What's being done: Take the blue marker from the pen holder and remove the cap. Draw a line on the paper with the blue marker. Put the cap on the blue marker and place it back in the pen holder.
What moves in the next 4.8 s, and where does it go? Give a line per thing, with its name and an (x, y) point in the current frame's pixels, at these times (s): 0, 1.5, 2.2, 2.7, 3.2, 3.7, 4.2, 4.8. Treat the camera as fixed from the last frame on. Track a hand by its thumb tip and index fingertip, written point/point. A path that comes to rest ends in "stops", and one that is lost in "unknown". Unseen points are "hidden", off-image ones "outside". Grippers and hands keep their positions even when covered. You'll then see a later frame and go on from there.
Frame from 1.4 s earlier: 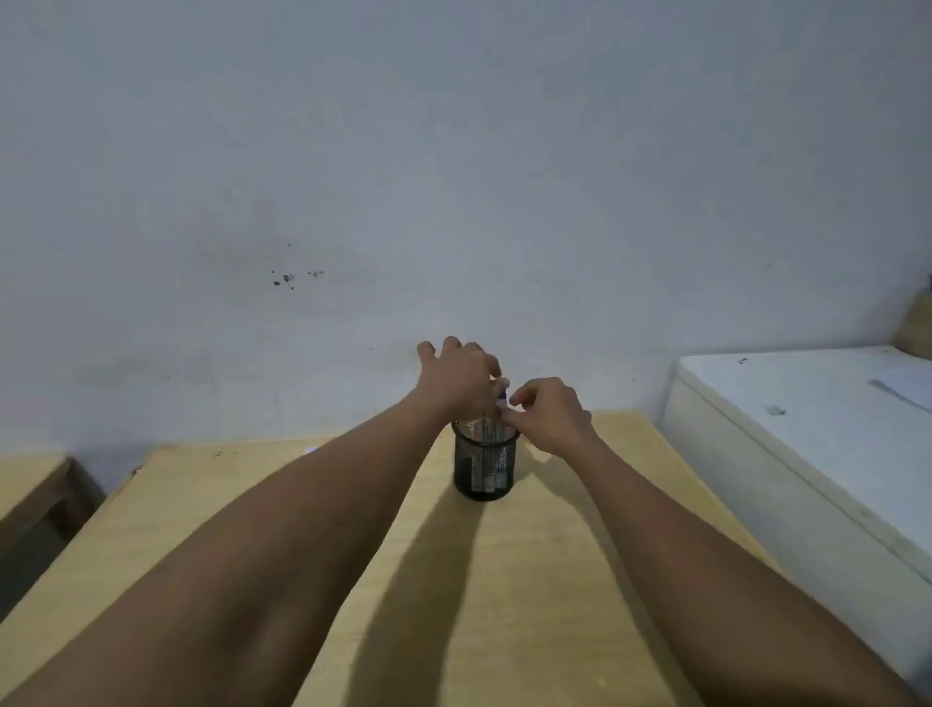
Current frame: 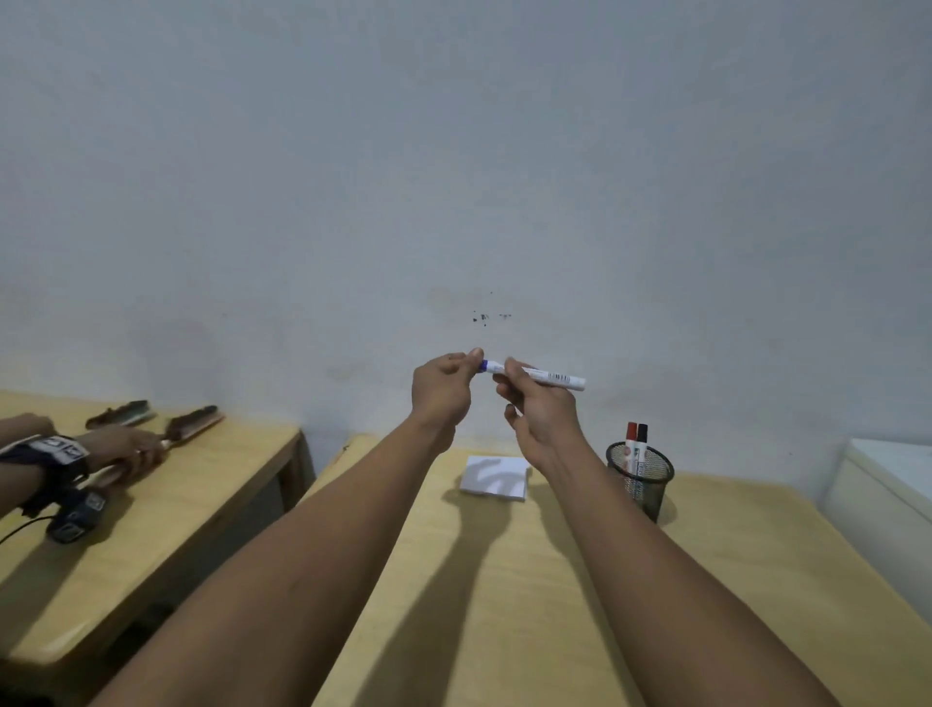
blue marker: (536, 376) (509, 437) (507, 439) (505, 441) (517, 434) (532, 419) (580, 369) (650, 329)
blue marker cap: (481, 366) (440, 461) (440, 461) (440, 461) (440, 461) (437, 457) (503, 380) (567, 334)
left hand: (478, 348)/(487, 361) (479, 503)/(467, 491) (487, 513)/(471, 477) (488, 514)/(472, 478) (486, 513)/(471, 479) (437, 455)/(442, 452) (498, 375)/(505, 382) (563, 325)/(567, 329)
right hand: (503, 364)/(505, 366) (484, 442)/(488, 447) (480, 444)/(489, 442) (480, 447)/(485, 449) (490, 435)/(495, 441) (504, 420)/(508, 424) (545, 366)/(547, 369) (596, 319)/(589, 327)

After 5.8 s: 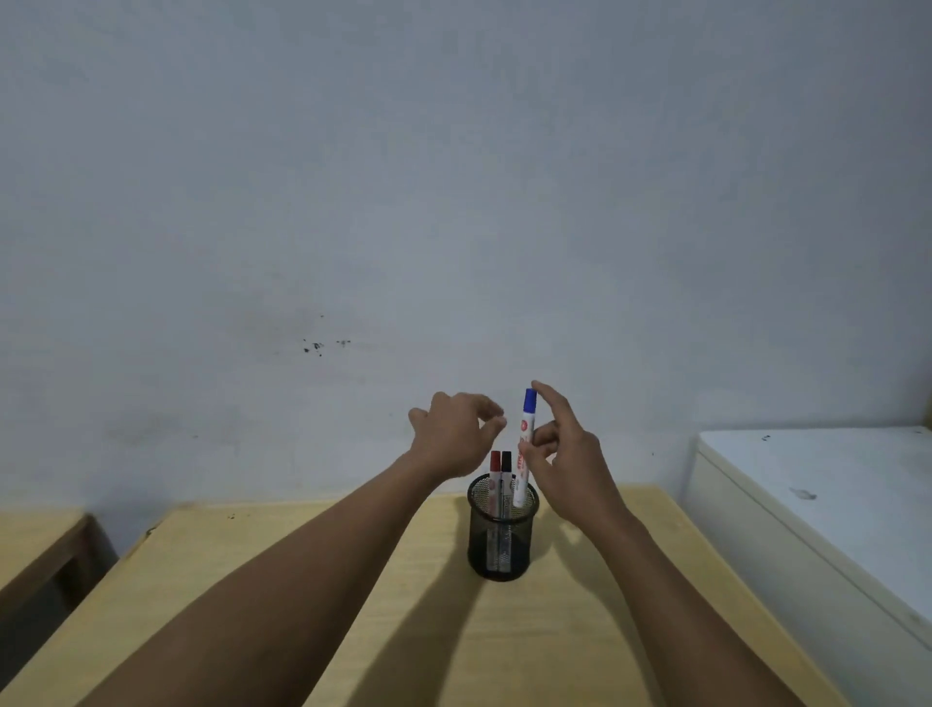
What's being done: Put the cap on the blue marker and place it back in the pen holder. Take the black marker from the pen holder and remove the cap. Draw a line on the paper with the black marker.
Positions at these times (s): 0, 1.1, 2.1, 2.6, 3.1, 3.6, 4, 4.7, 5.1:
blue marker: (524, 455) (509, 505) stops
black marker: (505, 507) (507, 452) (405, 391) (365, 443) (364, 479) (357, 476) (362, 479) stops
blue marker cap: (530, 399) (508, 459) stops
black marker cap: (505, 461) (501, 402) (326, 401) (290, 466) (280, 506) (273, 538) stops
left hand: (505, 408)/(501, 405) (500, 381)/(502, 391) (308, 366)/(333, 420) (286, 442)/(306, 476) (270, 537)/(278, 538) (314, 576)/(309, 558) (311, 579)/(310, 558) (318, 590)/(314, 544) (318, 590)/(314, 546)
right hand: (522, 438)/(531, 379) (513, 428)/(523, 404) (359, 390)/(355, 392) (320, 463)/(320, 447) (334, 494)/(336, 494) (326, 488)/(332, 494) (333, 490)/(337, 497) stops

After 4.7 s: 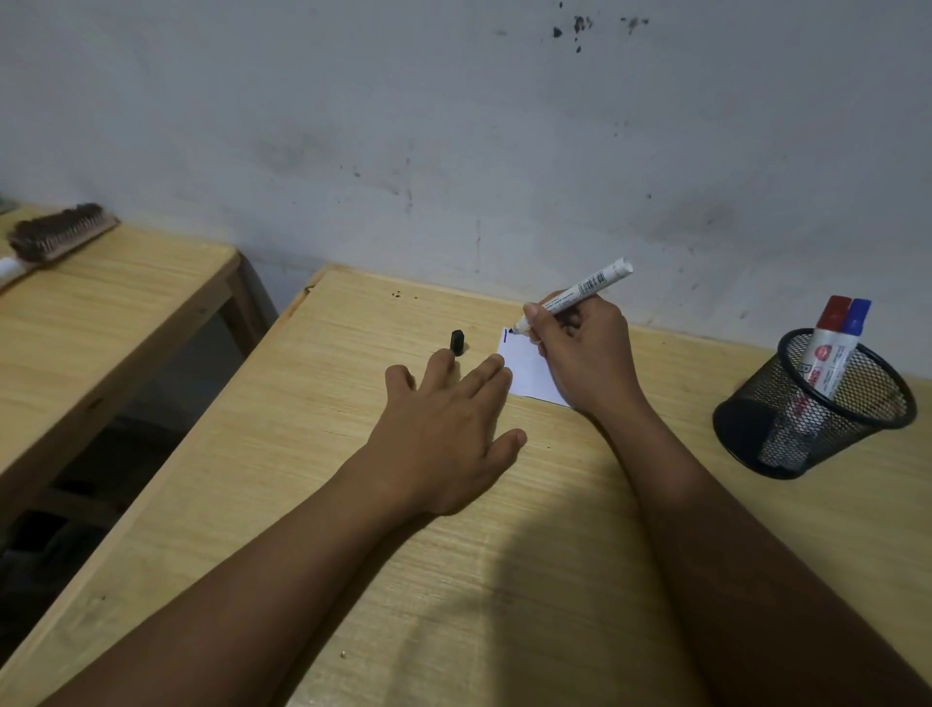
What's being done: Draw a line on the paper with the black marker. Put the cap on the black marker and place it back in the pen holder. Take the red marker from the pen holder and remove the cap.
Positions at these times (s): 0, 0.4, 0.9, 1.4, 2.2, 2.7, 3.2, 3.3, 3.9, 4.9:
black marker: (572, 296) (571, 297) (623, 268) (778, 252) hidden hidden outside outside (846, 373) (828, 396)
red marker: (808, 379) (808, 379) (808, 379) (808, 379) (808, 379) (808, 379) (808, 379) (808, 379) (812, 368) outside
black marker cap: (457, 343) (457, 343) (506, 312) (585, 263) hidden hidden outside outside (892, 311) hidden
red marker cap: (834, 312) (834, 312) (834, 312) (834, 312) (834, 312) (834, 312) (834, 312) (834, 312) (840, 311) (893, 205)
left hand: (522, 425)/(508, 362) (522, 425)/(507, 365) (476, 346)/(474, 309) (595, 247)/(576, 249) unknown
right hand: (532, 301)/(532, 306) (530, 304)/(533, 312) (575, 268)/(576, 282) (721, 245)/(714, 248) unknown

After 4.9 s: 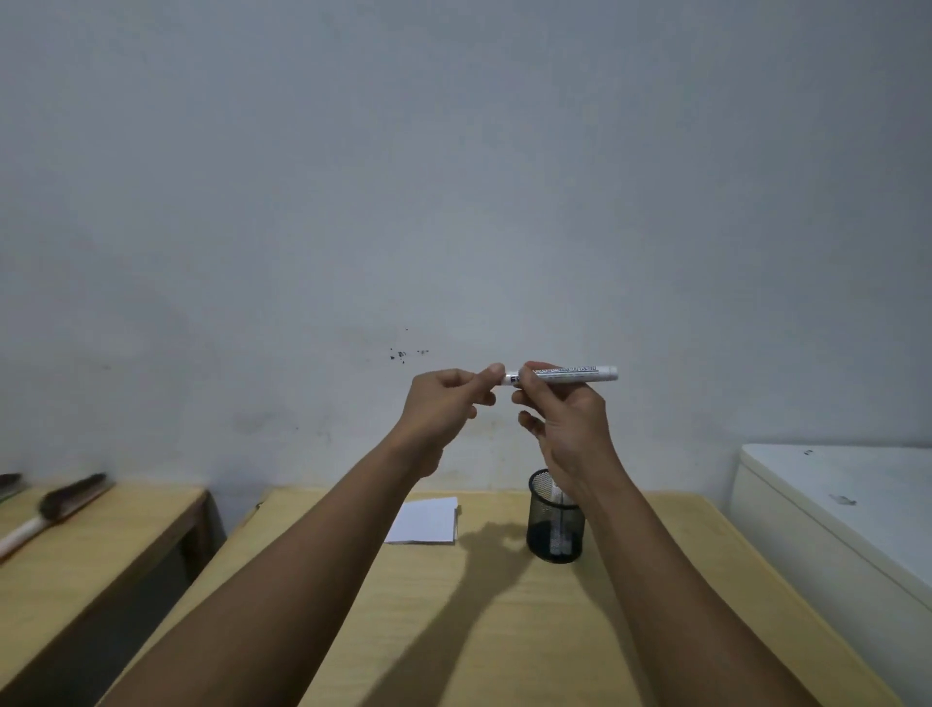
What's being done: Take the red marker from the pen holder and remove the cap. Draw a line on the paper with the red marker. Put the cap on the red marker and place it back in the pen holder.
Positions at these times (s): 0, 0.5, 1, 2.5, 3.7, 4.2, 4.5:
red marker: (561, 376) (504, 383) (441, 437) (435, 475) (432, 478) (449, 461) (450, 451)
red marker cap: (488, 413) (442, 382) (388, 441) (361, 515) (361, 515) hidden hidden
left hand: (497, 362)/(495, 383) (438, 367)/(446, 382) (390, 417)/(395, 448) (418, 557)/(396, 524) (424, 563)/(394, 522) (412, 540)/(390, 504) (367, 505)/(373, 508)
right hand: (523, 372)/(520, 369) (469, 381)/(467, 377) (411, 445)/(408, 433) (410, 484)/(416, 482) (406, 494)/(411, 491) (425, 470)/(429, 468) (425, 460)/(430, 457)

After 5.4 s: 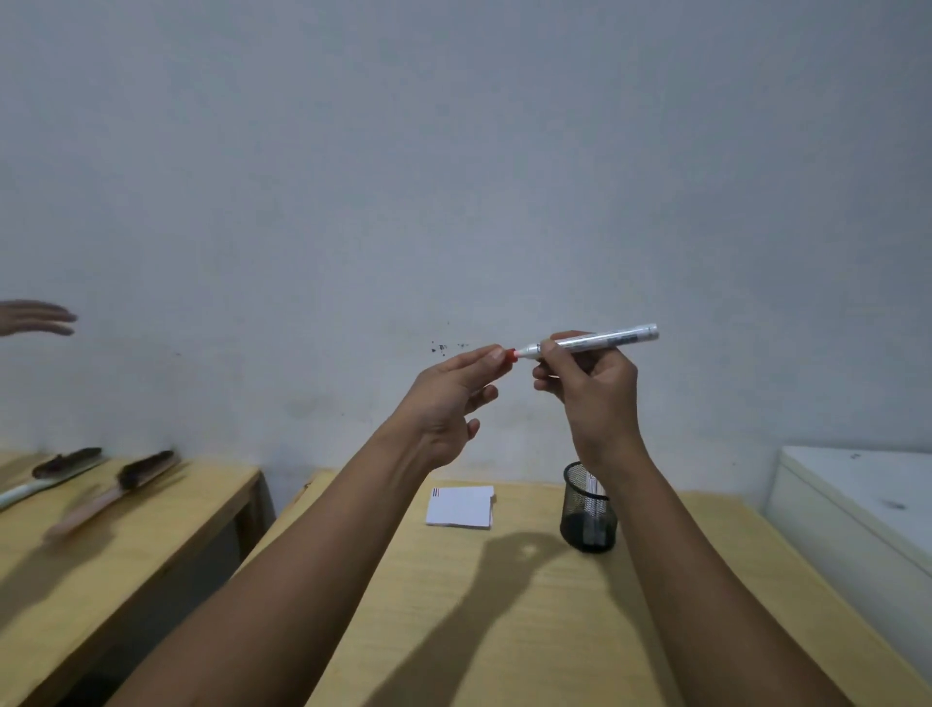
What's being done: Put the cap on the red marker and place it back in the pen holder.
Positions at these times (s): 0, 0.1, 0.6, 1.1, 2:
red marker: (588, 343) (592, 337) (596, 340) (601, 370) (609, 477)
red marker cap: (511, 356) (516, 351) (529, 341) (580, 339) (613, 442)
left hand: (506, 351)/(510, 355) (514, 346)/(516, 351) (525, 339)/(519, 333) (590, 333)/(589, 323) (601, 525)/(591, 457)
right hand: (548, 343)/(545, 344) (548, 340)/(547, 341) (556, 332)/(556, 339) (589, 381)/(596, 375) (604, 462)/(610, 433)

